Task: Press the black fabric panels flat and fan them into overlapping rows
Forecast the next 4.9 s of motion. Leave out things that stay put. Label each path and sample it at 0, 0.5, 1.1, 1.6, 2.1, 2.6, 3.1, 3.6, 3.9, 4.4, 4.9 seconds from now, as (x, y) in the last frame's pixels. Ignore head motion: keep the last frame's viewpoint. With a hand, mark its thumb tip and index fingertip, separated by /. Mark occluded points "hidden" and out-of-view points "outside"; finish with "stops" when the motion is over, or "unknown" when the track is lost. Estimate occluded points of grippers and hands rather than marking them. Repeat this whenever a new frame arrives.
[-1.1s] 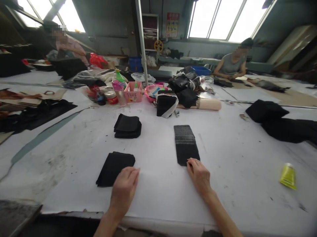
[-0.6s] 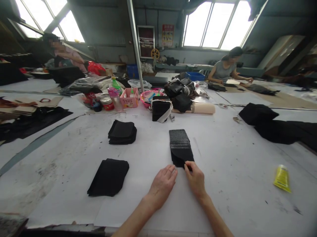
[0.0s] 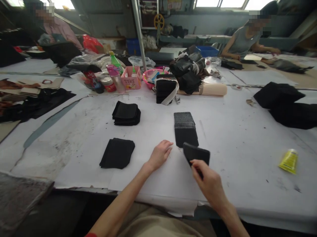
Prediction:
black fabric panel: (197, 156) (166, 180) (167, 181) stops
left hand: (171, 149)/(174, 147) (156, 172)/(156, 174) (159, 165)/(160, 164) (159, 168)/(160, 167) (159, 169)/(162, 167) (159, 169)/(163, 166) (157, 169)/(161, 166) (156, 170)/(161, 166) (157, 171)/(165, 165) (154, 173)/(160, 167) (155, 172)/(163, 166)
right hand: (195, 168)/(193, 166) (165, 189)/(163, 190) (170, 162)/(170, 165) (171, 167)/(166, 166) (171, 168)/(166, 166) (171, 168)/(166, 166) (172, 169)/(168, 167) (174, 169)/(170, 167) (175, 169)/(171, 167) (178, 168)/(173, 166) (183, 170)/(176, 167)

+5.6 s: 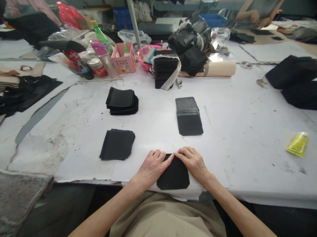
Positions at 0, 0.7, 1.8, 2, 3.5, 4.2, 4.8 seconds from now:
black fabric panel: (173, 172) (173, 172) (174, 172) (174, 172) (136, 151) (119, 145) (119, 145)
black fabric panel: (190, 124) (190, 124) (190, 124) (190, 124) (190, 124) (190, 122) (193, 132)
left hand: (164, 163)/(173, 155) (164, 163)/(171, 155) (168, 162)/(177, 155) (167, 162)/(175, 155) (120, 151)/(124, 150) (140, 151)/(144, 145) (187, 135)/(186, 126)
right hand: (179, 157)/(174, 155) (183, 160)/(176, 154) (191, 156)/(182, 152) (190, 158)/(181, 153) (182, 141)/(183, 139) (188, 132)/(188, 132) (204, 137)/(202, 138)

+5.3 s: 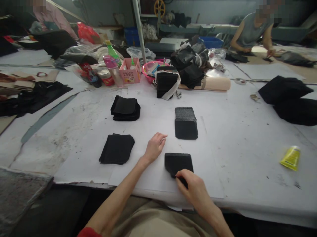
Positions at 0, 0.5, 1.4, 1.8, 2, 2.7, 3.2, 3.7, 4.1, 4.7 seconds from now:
black fabric panel: (179, 165) (167, 177) (167, 180) stops
left hand: (166, 140)/(169, 138) (154, 170)/(156, 169) (159, 163)/(160, 164) (159, 166)/(161, 165) (158, 166)/(161, 165) (159, 167)/(164, 163) (157, 167)/(162, 164) (154, 169)/(159, 165) (157, 169)/(166, 162) (152, 170)/(160, 164)
right hand: (181, 178)/(178, 178) (162, 190)/(160, 189) (170, 163)/(168, 164) (172, 166)/(167, 163) (172, 166)/(166, 163) (172, 166)/(166, 163) (174, 166)/(169, 165) (178, 166)/(171, 164) (179, 166)/(173, 164) (186, 168)/(178, 165)

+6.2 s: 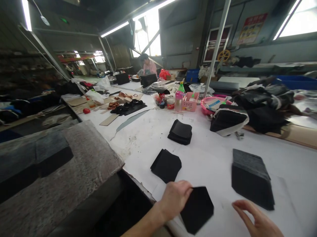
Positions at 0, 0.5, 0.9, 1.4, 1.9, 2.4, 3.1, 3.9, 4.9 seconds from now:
black fabric panel: (196, 208) (168, 166) stops
black fabric panel: (252, 187) (252, 187) (253, 183) outside (227, 226) outside outside stops
left hand: (190, 189)/(191, 191) (159, 164)/(161, 159) (214, 203)/(225, 204) (245, 203)/(247, 190) (208, 190)/(211, 191) (198, 216)/(198, 219) (209, 207)/(209, 208) (207, 212)/(210, 211) (208, 213)/(214, 213)
right hand: (235, 207)/(235, 205) (250, 200)/(246, 192) (260, 198)/(257, 197) outside outside (226, 226)/(226, 224) (223, 219)/(221, 213) (225, 223)/(217, 218) (226, 224)/(219, 218)

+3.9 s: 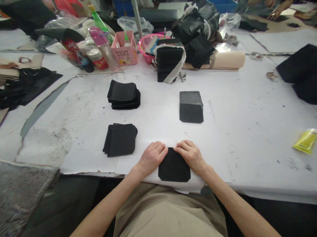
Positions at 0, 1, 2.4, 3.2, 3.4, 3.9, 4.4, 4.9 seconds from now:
left hand: (166, 152)/(168, 150) (166, 152)/(170, 149) (161, 155)/(166, 151) (160, 156)/(165, 150) (160, 156)/(165, 150) (156, 156)/(161, 152) (155, 155)/(161, 150) (163, 158)/(172, 151)
right hand: (177, 151)/(173, 151) (179, 151)/(174, 150) (187, 151)/(181, 150) (196, 149)/(191, 146) (190, 151)/(185, 148) (192, 151)/(187, 149) (181, 151)/(183, 149) (182, 152)/(183, 147)

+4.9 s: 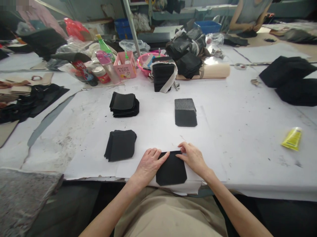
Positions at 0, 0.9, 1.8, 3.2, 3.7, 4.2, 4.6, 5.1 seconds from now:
black fabric panel: (171, 168) (168, 174) stops
left hand: (160, 160)/(168, 153) (174, 158)/(175, 158) (171, 158)/(173, 159) (169, 166)/(173, 161) (169, 166)/(173, 161) (163, 162)/(168, 156) stops
right hand: (179, 154)/(179, 149) (177, 159)/(175, 160) (177, 160)/(180, 165) (176, 157)/(175, 158) (176, 155)/(174, 155) (176, 155)/(172, 157) (178, 155)/(173, 157) (179, 154)/(176, 156)

